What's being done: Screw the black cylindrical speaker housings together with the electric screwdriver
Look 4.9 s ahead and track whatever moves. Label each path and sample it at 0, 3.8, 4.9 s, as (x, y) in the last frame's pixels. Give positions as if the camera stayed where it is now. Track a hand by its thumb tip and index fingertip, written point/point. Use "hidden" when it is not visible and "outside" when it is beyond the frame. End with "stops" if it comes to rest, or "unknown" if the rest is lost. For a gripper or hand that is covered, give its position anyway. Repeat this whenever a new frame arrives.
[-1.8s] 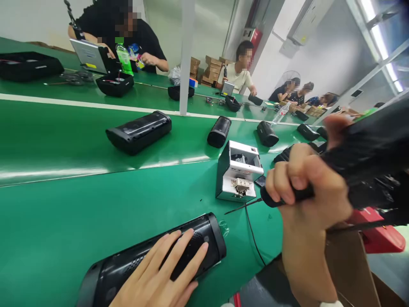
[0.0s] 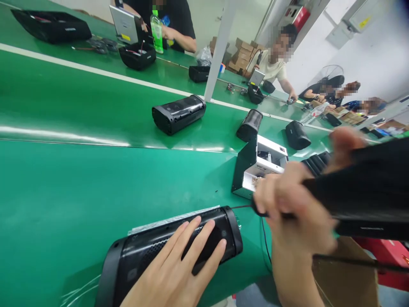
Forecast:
black electric screwdriver: (348, 189) (288, 183) outside
black cylindrical speaker housing: (171, 254) (179, 252) (167, 257)
left hand: (206, 265)/(223, 240) (196, 259)/(205, 246) (190, 273)/(204, 252)
right hand: (283, 183)/(307, 188) (185, 219)/(208, 214) (348, 165)/(376, 181)

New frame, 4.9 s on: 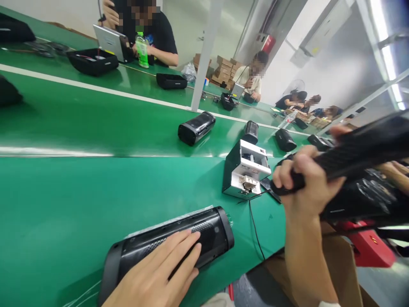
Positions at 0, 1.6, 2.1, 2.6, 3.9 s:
black electric screwdriver: (345, 158) (238, 166) (381, 134) (358, 145) hidden
black cylindrical speaker housing: (167, 254) (178, 251) (173, 251) (167, 252) (175, 255)
left hand: (190, 265)/(201, 247) (196, 264)/(203, 256) unknown
right hand: (294, 154)/(310, 163) (70, 266)/(145, 237) (299, 140)/(325, 131) (285, 155)/(303, 153) unknown

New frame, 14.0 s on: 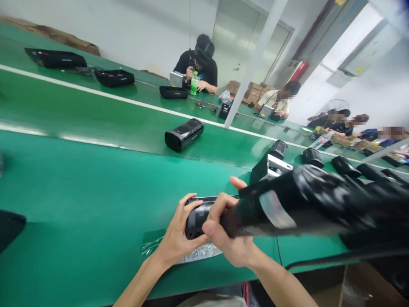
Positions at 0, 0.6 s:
black electric screwdriver: (281, 205) (355, 162)
left hand: (208, 233)/(201, 205) (199, 227)/(194, 202)
right hand: (195, 230)/(209, 222) (308, 162)/(327, 157)

